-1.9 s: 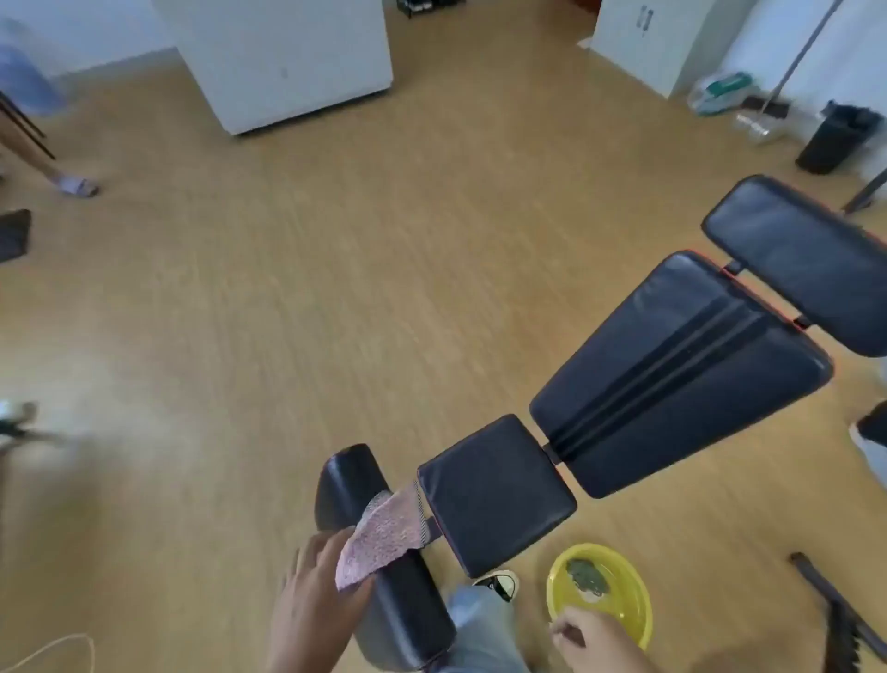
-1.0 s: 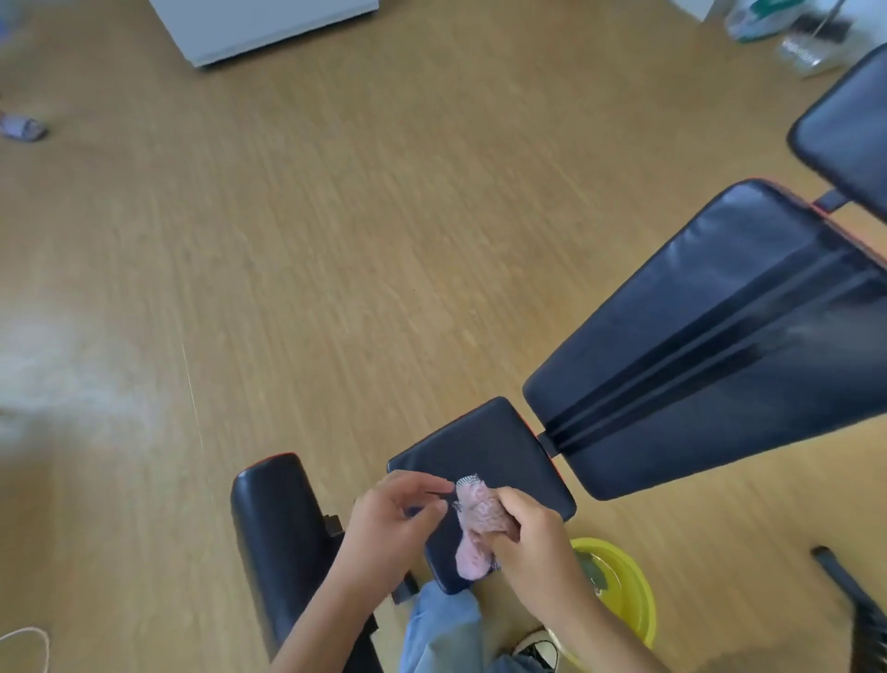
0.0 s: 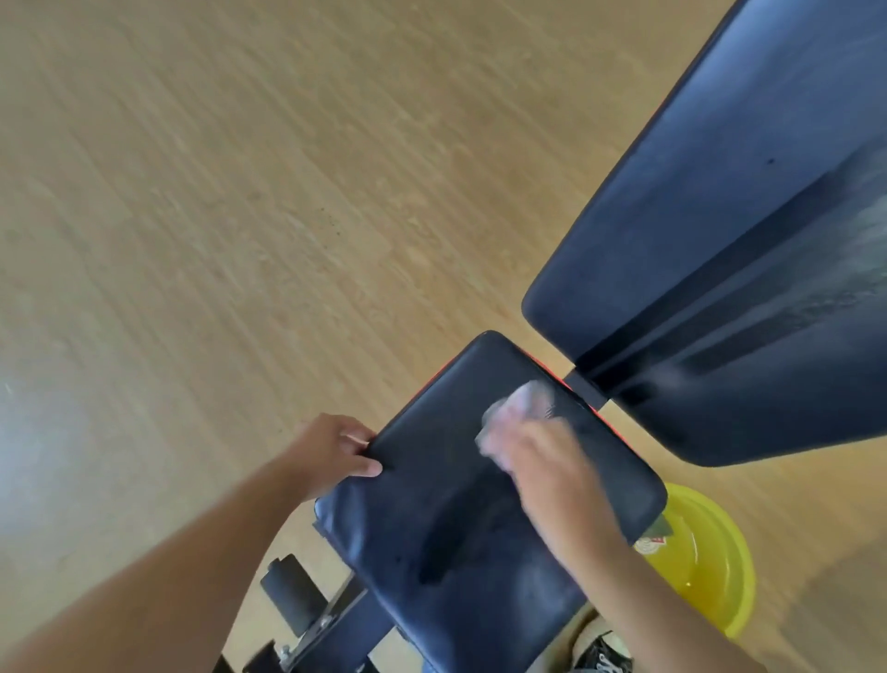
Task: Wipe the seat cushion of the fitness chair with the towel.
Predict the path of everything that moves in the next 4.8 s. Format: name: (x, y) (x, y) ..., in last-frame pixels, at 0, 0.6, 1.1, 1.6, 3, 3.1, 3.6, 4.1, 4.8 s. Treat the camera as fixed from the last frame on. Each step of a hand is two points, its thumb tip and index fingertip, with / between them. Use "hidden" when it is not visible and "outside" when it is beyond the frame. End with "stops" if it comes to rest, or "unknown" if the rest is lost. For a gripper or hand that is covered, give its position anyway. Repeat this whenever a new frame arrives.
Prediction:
pink towel: (513, 413) (556, 427) (551, 458) (531, 511) (488, 552) (448, 616) (451, 487) (455, 418) (404, 453)
left hand: (372, 475)/(378, 449) (379, 465)/(378, 439) stops
right hand: (502, 438)/(486, 441) (545, 449)/(535, 439) (535, 488)/(519, 479) (533, 550)/(508, 528) (507, 573)/(481, 563) (471, 616)/(453, 610) (469, 495)/(461, 508) (463, 442)/(453, 451) (425, 467)/(409, 473)

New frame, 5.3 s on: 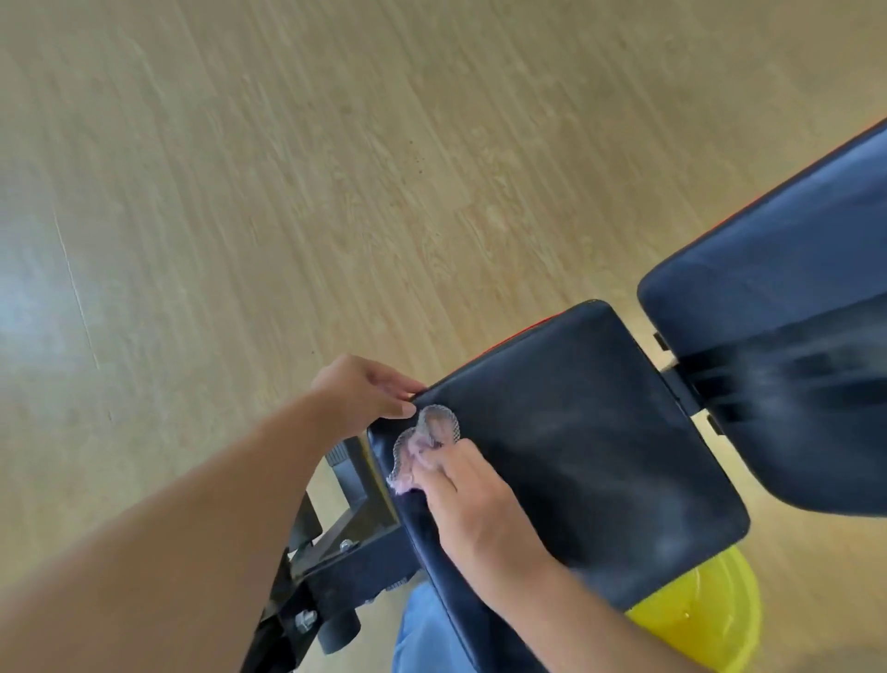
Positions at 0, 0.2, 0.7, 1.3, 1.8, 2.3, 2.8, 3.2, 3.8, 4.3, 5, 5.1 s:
pink towel: (420, 444) (527, 319) (455, 349) (484, 558) (566, 579) (617, 501) (512, 516) (535, 581) (649, 477) (590, 449) (528, 321) (496, 343)
left hand: (409, 413)/(421, 392) (395, 420)/(414, 401) (379, 419)/(409, 403) (383, 417)/(409, 403) (383, 420)/(411, 405) (380, 418)/(409, 405) (380, 418)/(410, 408) (381, 417)/(410, 407) (383, 417)/(407, 406) (380, 420)/(408, 408) (428, 429)/(410, 406) (425, 425)/(408, 404)
right hand: (439, 468)/(418, 464) (536, 347)/(518, 340) (467, 369)/(440, 370) (511, 568)/(495, 575) (587, 568)/(574, 589) (640, 519)/(616, 534) (534, 550)/(513, 547) (554, 610)/(541, 629) (636, 507)/(617, 488) (588, 487)/(562, 464) (542, 320)/(545, 335) (505, 335)/(506, 346)

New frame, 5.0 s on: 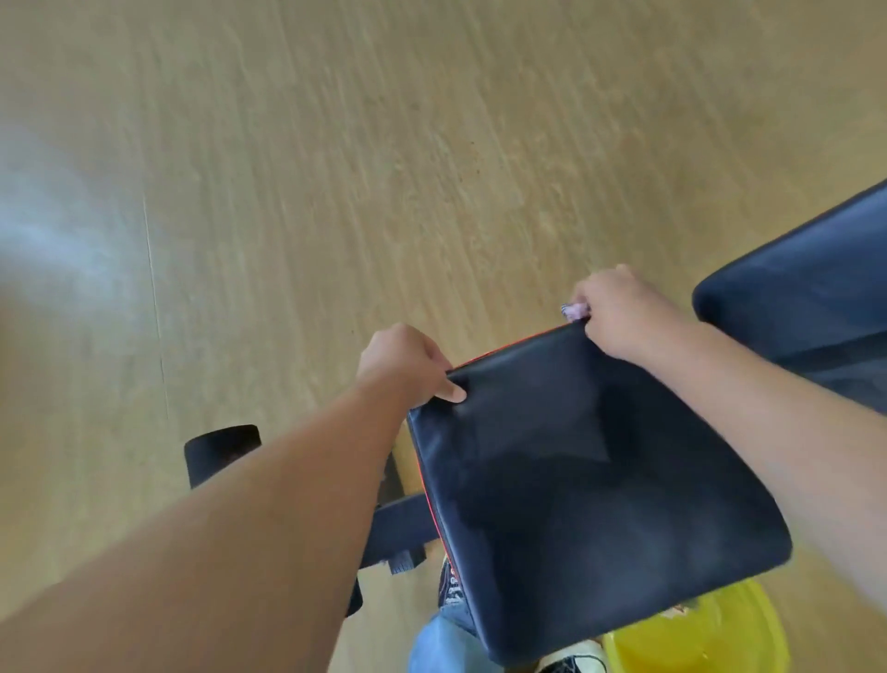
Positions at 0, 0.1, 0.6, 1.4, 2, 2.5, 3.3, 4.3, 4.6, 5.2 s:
pink towel: (575, 309) (541, 327) (494, 344) (630, 295) (716, 380) (742, 446) (721, 592) (635, 611) outside (402, 469)
right hand: (590, 310)/(591, 325) (550, 321)/(550, 330) (503, 341)/(505, 340) (659, 296)/(636, 306) (724, 414)/(708, 401) (754, 512)/(732, 465) (744, 583)/(705, 587) (698, 587)/(659, 600) (520, 640)/outside (460, 539)/(456, 547)

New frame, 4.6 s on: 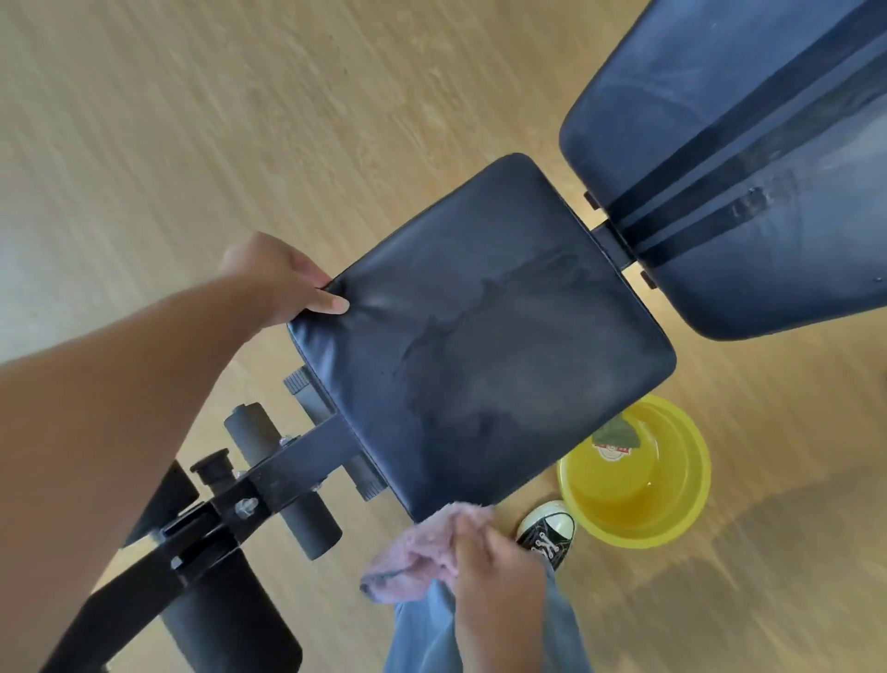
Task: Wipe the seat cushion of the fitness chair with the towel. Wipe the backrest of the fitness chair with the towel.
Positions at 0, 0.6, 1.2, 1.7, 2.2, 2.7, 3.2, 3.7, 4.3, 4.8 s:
pink towel: (423, 552) (300, 395) (336, 381) (383, 458) (436, 544) (502, 273) (486, 301) outside outside outside
left hand: (351, 309)/(330, 288) (347, 303)/(327, 285) (351, 306)/(327, 285) (348, 305)/(329, 286) (355, 310)/(333, 290) (352, 311)/(336, 288) (335, 322)/(338, 301) (799, 428)/(814, 403) outside outside
right hand: (455, 512)/(444, 562) (374, 442)/(375, 452) (346, 467)/(339, 464) unknown

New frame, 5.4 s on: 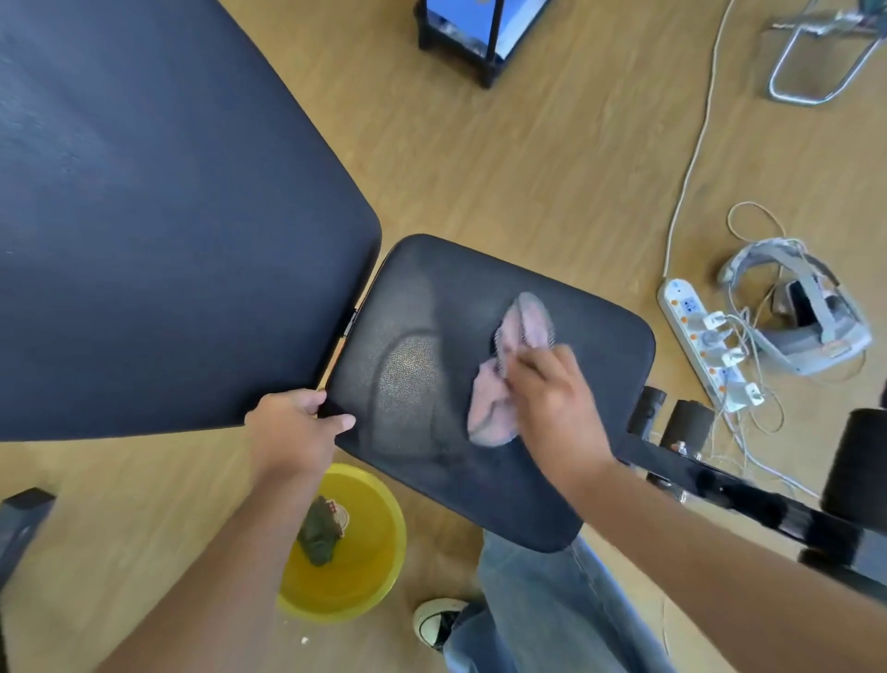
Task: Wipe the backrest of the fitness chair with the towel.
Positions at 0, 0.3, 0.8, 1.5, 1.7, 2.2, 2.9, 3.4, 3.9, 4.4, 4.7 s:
pink towel: (507, 370) (573, 341) (594, 345) (491, 498) (563, 364) (544, 396) (327, 375) (362, 401) (435, 475) (499, 502) (503, 357)
left hand: (352, 415)/(323, 392) (354, 415)/(323, 391) (355, 416)/(323, 393) (358, 416)/(323, 395) (358, 415)/(324, 394) (353, 413)/(318, 389) (333, 430)/(338, 434) (342, 420)/(338, 399) (354, 418)/(326, 393) (360, 414)/(327, 391) (362, 416)/(326, 392)
right hand: (514, 399)/(524, 389) (578, 354)/(572, 364) (625, 352)/(612, 354) (514, 501)/(489, 487) (586, 358)/(569, 362) (529, 398)/(526, 393) (358, 384)/(352, 395) (401, 434)/(368, 429) (470, 471)/(443, 467) (519, 493)/(505, 499) (527, 384)/(505, 385)

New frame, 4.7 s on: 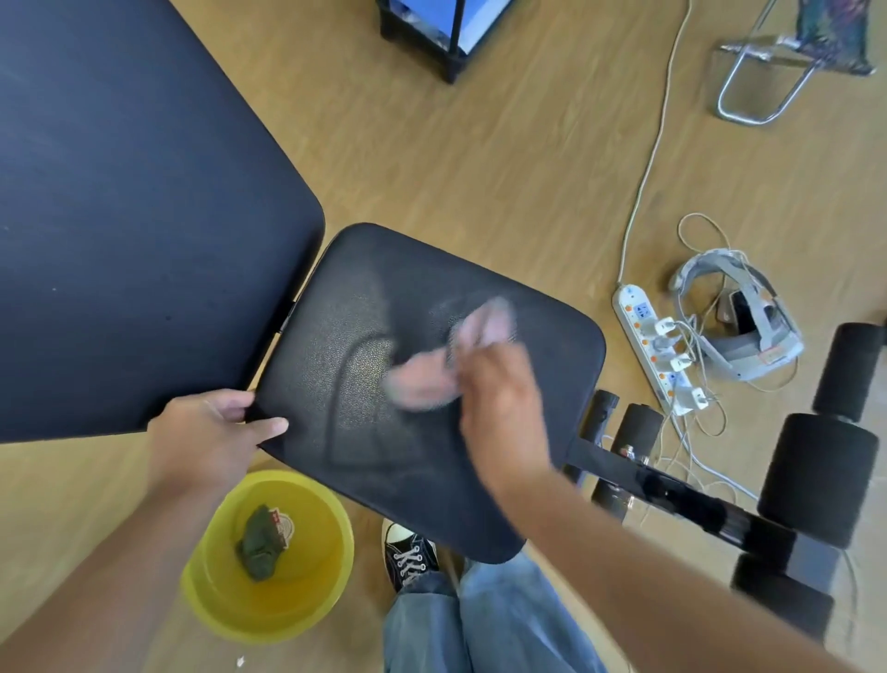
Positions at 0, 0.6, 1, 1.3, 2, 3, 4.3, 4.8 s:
pink towel: (450, 358) (342, 206) (446, 222) (390, 253) (552, 365) (489, 512) (422, 498) (457, 527)
right hand: (475, 386)/(452, 388) (343, 202)/(374, 227) (467, 252)/(476, 269) (425, 239)/(460, 241) (572, 357)/(599, 403) (518, 489)/(522, 530) (445, 518)/(425, 529) (473, 487)/(472, 535)

